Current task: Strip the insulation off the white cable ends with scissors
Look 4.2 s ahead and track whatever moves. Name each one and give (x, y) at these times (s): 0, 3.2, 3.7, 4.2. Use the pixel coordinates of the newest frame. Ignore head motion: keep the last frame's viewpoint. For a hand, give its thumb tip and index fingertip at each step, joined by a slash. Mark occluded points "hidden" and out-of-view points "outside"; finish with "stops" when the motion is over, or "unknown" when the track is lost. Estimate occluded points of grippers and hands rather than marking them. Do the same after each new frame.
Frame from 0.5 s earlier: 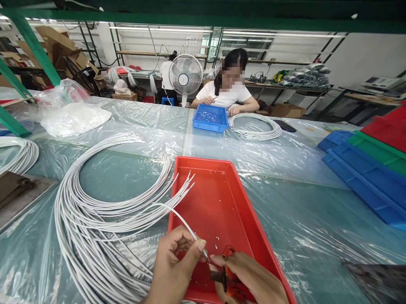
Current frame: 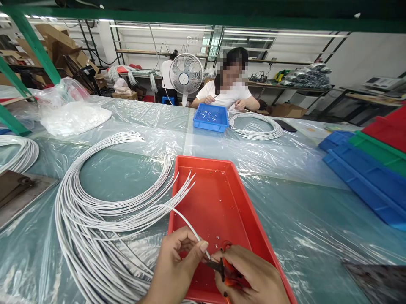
red-handled scissors: (225, 270) hidden hidden (272, 274)
white cable: (162, 206) (163, 203) (169, 210) (168, 228)
left hand: (207, 239)/(208, 255) (205, 230)/(205, 245) (215, 233)/(216, 247) (219, 240)/(223, 250)

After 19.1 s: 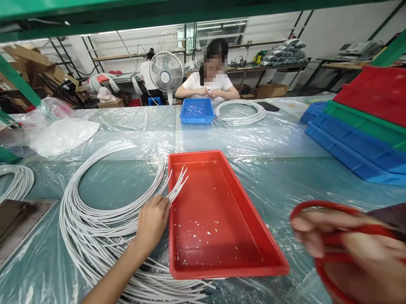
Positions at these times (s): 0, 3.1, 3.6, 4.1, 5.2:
red-handled scissors: hidden hidden hidden (198, 248) (189, 234)
left hand: (169, 204)/(170, 203) (171, 220)/(169, 230) (169, 219)/(166, 231) (168, 221)/(167, 234) (168, 221)/(179, 231)

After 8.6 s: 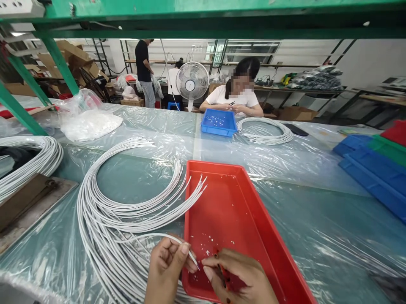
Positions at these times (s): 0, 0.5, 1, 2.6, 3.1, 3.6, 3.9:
red-handled scissors: (222, 272) (212, 280) (214, 278) hidden hidden (217, 284) (214, 281)
white cable: (152, 235) (153, 235) (153, 229) (153, 226) (152, 228) (151, 245) (151, 252)
left hand: (190, 241)/(190, 252) (192, 246)/(192, 256) (191, 243)/(197, 248) (186, 249)/(192, 246) (185, 251)/(189, 248) (190, 262)/(192, 258) (189, 264)/(194, 263)
right hand: (212, 271)/(203, 271) (212, 281)/(202, 284) (209, 280)/(205, 286) unknown

